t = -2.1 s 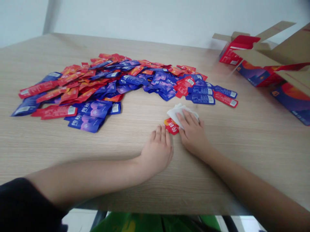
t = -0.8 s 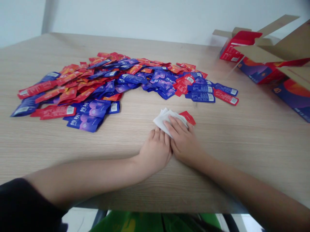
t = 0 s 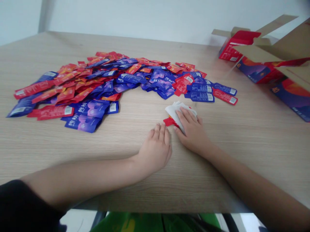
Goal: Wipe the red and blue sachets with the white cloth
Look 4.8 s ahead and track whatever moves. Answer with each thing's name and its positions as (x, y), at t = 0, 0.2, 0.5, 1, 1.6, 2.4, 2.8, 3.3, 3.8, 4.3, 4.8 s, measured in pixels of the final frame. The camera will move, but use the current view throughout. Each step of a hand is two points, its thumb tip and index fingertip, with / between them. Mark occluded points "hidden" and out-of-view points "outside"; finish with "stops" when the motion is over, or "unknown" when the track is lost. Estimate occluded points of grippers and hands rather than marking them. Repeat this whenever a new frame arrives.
white cloth: (180, 113) (179, 114) (179, 113) (185, 116) (192, 112) (192, 111) (193, 110) (189, 111) (182, 114) (177, 115) (174, 117)
red sachet: (174, 122) (173, 122) (176, 121) (180, 125) (183, 123) (184, 121) (184, 121) (182, 122) (176, 124) (192, 116) (191, 116)
left hand: (170, 145)/(167, 129) (170, 144)/(169, 129) (173, 141)/(174, 123) (173, 144)/(173, 129) (171, 144)/(173, 129) stops
right hand: (177, 125)/(178, 111) (176, 127)/(175, 113) (180, 123)/(177, 111) (184, 125)/(181, 113) (186, 122)/(186, 110) (186, 120)/(186, 110) (187, 120)/(188, 109) (185, 122)/(185, 110) (180, 125)/(180, 113) (178, 126)/(177, 113) (178, 127)/(174, 114)

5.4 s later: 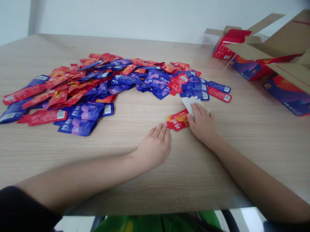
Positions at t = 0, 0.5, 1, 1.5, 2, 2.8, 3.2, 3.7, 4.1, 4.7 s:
white cloth: (193, 106) (186, 110) (179, 112) (186, 108) (174, 117) (188, 108) (180, 112) (185, 109) (185, 110) (180, 118)
red sachet: (182, 119) (178, 121) (174, 122) (183, 120) (172, 129) (180, 125) (175, 129) (181, 133) (186, 147) (180, 141)
left hand: (168, 144)/(169, 130) (169, 144)/(170, 128) (169, 143)/(169, 132) (170, 141)/(173, 127) (171, 143)/(170, 130) (169, 135)/(166, 130) (172, 135)/(167, 124) (170, 135)/(172, 135) (178, 161)/(177, 139) (174, 149)/(169, 131)
right hand: (186, 118)/(188, 106) (182, 122)/(183, 109) (177, 125)/(178, 111) (187, 119)/(184, 107) (174, 133)/(171, 118) (192, 119)/(188, 108) (188, 125)/(179, 113) (191, 120)/(185, 110) (191, 122)/(185, 109) (188, 122)/(183, 112)

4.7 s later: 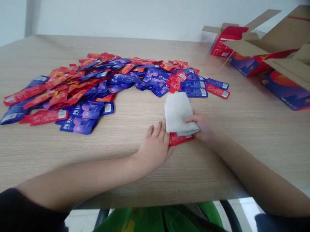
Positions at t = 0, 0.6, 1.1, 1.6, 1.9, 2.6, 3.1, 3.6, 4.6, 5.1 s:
white cloth: (179, 114) (178, 113) (198, 101) (174, 118) (178, 114) (174, 115) (167, 121) (178, 110) (177, 109) (162, 125)
red sachet: (179, 137) (175, 139) (179, 128) (174, 130) (176, 128) (173, 129) (170, 133) (174, 126) (174, 124) (179, 119)
left hand: (174, 145)/(169, 128) (171, 168)/(166, 146) (175, 160)/(169, 137) (175, 158)/(167, 138) (172, 153)/(167, 137) (170, 152)/(166, 137) stops
right hand: (187, 118)/(182, 109) (182, 120)/(178, 108) (198, 116)/(192, 96) (174, 129)/(171, 118) (175, 129)/(174, 117) (175, 130)/(172, 116) (173, 131)/(168, 118) (178, 125)/(175, 112) (176, 127)/(172, 113) (171, 132)/(165, 120)

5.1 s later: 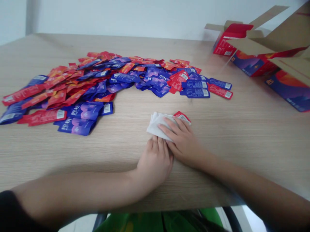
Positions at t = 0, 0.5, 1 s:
white cloth: (162, 126) (176, 110) (168, 118)
red sachet: (179, 120) (173, 125) (169, 131)
right hand: (171, 133)/(165, 120) (175, 127)/(170, 114) (173, 127)/(168, 115)

